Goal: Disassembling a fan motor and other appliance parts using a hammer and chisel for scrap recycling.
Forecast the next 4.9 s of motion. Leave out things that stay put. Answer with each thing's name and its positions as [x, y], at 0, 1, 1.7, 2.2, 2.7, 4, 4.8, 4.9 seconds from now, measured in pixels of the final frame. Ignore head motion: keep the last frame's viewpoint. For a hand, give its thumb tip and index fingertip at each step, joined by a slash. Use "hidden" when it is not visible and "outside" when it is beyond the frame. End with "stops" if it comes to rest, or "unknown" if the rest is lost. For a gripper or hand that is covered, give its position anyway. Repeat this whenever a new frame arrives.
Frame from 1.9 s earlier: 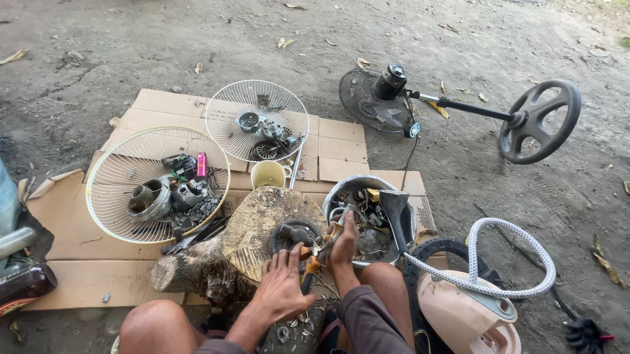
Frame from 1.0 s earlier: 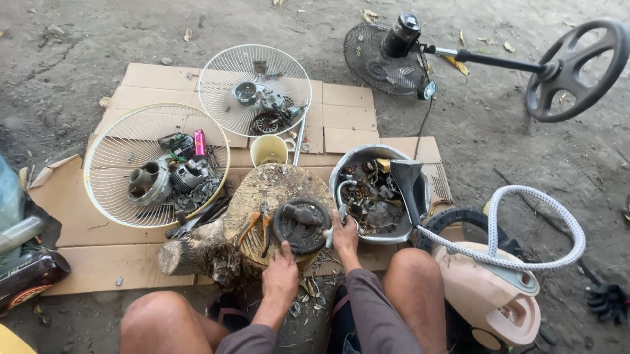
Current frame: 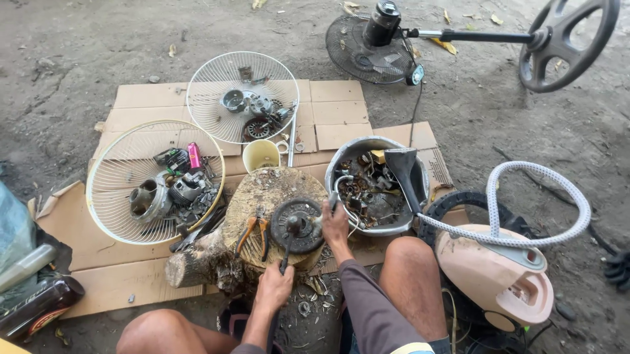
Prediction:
ball-peen hammer with black handle: [287, 251] [256, 292] [275, 283] [264, 282] [277, 277] [300, 298] [312, 305] [318, 302]
silver metal faucet piece: [330, 208] [327, 229] [322, 231] stops
left hand: [288, 268]/[289, 274] [294, 266]/[297, 272] [291, 261]/[293, 267] [291, 263]/[294, 270] [300, 262]/[299, 260] [299, 270]/[300, 269] [304, 264]/[306, 267] [304, 263]/[306, 264]
right hand: [325, 201]/[323, 206] [327, 244]/[333, 236] [329, 248]/[333, 250] [334, 250]/[336, 252] [328, 257]/[330, 259] [325, 251]/[328, 254] [332, 248]/[333, 252] [327, 250]/[331, 251]

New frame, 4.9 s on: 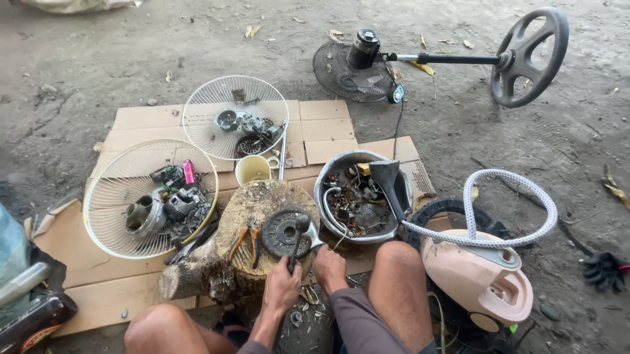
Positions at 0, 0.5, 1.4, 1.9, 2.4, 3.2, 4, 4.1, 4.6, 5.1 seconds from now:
ball-peen hammer with black handle: [295, 250] [292, 252] [277, 244] [288, 248] [280, 248] [277, 251] [282, 251] [283, 252] stops
silver metal faucet piece: [314, 238] [311, 232] [304, 229] [310, 238] [303, 238] [318, 233] [318, 237] [318, 237] [314, 241] [317, 246]
left hand: [298, 265]/[300, 266] [294, 268]/[294, 268] [284, 261]/[275, 252] [292, 263]/[293, 265] [283, 265]/[272, 256] [282, 264]/[282, 262] [286, 264]/[288, 270] [287, 265]/[289, 271] [289, 267]/[291, 272] [287, 271]/[288, 278]
right hand: [321, 254]/[325, 255] [312, 247]/[319, 252] [305, 244]/[307, 249] [308, 252]/[317, 256] [310, 252]/[312, 259] [317, 245]/[318, 255] [319, 251]/[321, 257] [318, 251]/[321, 257] [317, 259]/[321, 245] [317, 263]/[322, 253]

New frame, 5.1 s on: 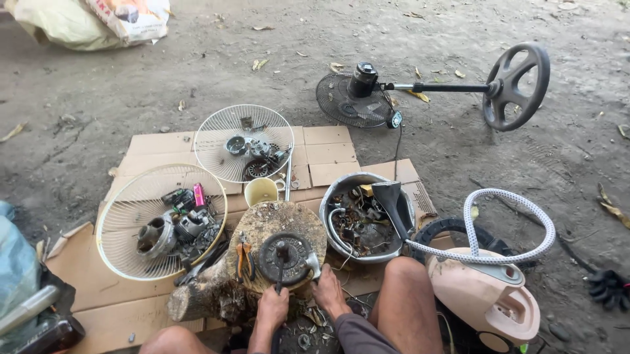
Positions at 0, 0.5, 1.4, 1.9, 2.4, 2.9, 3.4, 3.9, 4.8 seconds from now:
ball-peen hammer with black handle: [281, 275] [279, 278] [275, 269] [281, 271] [283, 276] [248, 254] [279, 277] [254, 276] [282, 271]
silver metal faucet piece: [314, 265] [311, 268] [294, 259] [305, 261] stops
left hand: [284, 291]/[285, 298] [281, 294]/[282, 297] [280, 285]/[278, 281] [284, 286]/[285, 287] [284, 293]/[283, 293] [276, 257]/[279, 247] [284, 292]/[289, 294] [290, 262]/[293, 268] [290, 280]/[293, 274]
right hand: [314, 283]/[319, 273] [312, 287]/[317, 269] [296, 274]/[306, 272] [311, 277]/[315, 277] [302, 277]/[314, 276] [313, 277]/[318, 274] stops

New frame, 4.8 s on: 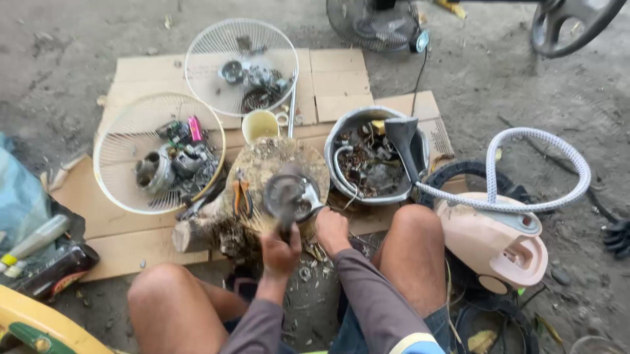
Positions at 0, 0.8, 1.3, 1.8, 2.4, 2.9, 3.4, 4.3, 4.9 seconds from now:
ball-peen hammer with black handle: [285, 214] [259, 214] [274, 227] [282, 235] [297, 206] [287, 194] [291, 224] [293, 217] [282, 235]
silver metal faucet piece: [312, 200] [305, 195] [350, 210] [310, 205] [322, 197] [322, 191] [324, 191] [326, 185] [313, 196]
left hand: [294, 224]/[297, 217] [281, 214]/[287, 220] unknown
right hand: [322, 218]/[328, 219] [315, 213]/[319, 215] [279, 214]/[285, 215] [310, 222]/[318, 222] [327, 210]/[335, 215] [329, 211]/[335, 212] [332, 211]/[338, 214] [329, 201]/[333, 202] [318, 207]/[320, 207]

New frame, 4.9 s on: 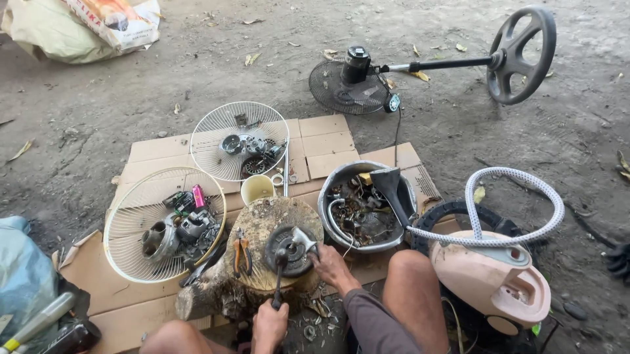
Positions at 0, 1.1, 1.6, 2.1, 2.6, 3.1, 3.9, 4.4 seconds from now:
left hand: [283, 307]/[281, 314] [283, 305]/[284, 313] [283, 306]/[285, 314] [283, 307]/[284, 315] [284, 307]/[285, 315] [285, 308]/[282, 314] [286, 304]/[283, 305] [289, 299]/[290, 303]
right hand: [312, 253]/[314, 252] [320, 244]/[325, 245] [326, 237]/[331, 238] [307, 238]/[315, 226] [298, 271]/[301, 234] [305, 265]/[304, 230] [301, 265]/[301, 229] [299, 278]/[300, 242]

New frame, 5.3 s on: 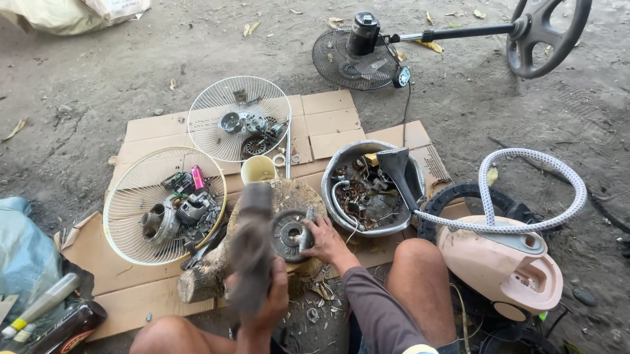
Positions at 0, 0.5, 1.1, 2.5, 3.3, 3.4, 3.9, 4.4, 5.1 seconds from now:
ball-peen hammer with black handle: [252, 265] [285, 256] [280, 251] [279, 250] [296, 250] [294, 254] [250, 269] [292, 260] [277, 250]
left hand: [278, 262]/[278, 256] [290, 280]/[290, 282] [290, 269]/[292, 275] [290, 269]/[291, 273] [298, 274]/[295, 273] [298, 276]/[296, 278] [285, 268]/[282, 260] [292, 276]/[291, 276] [289, 271]/[290, 276]

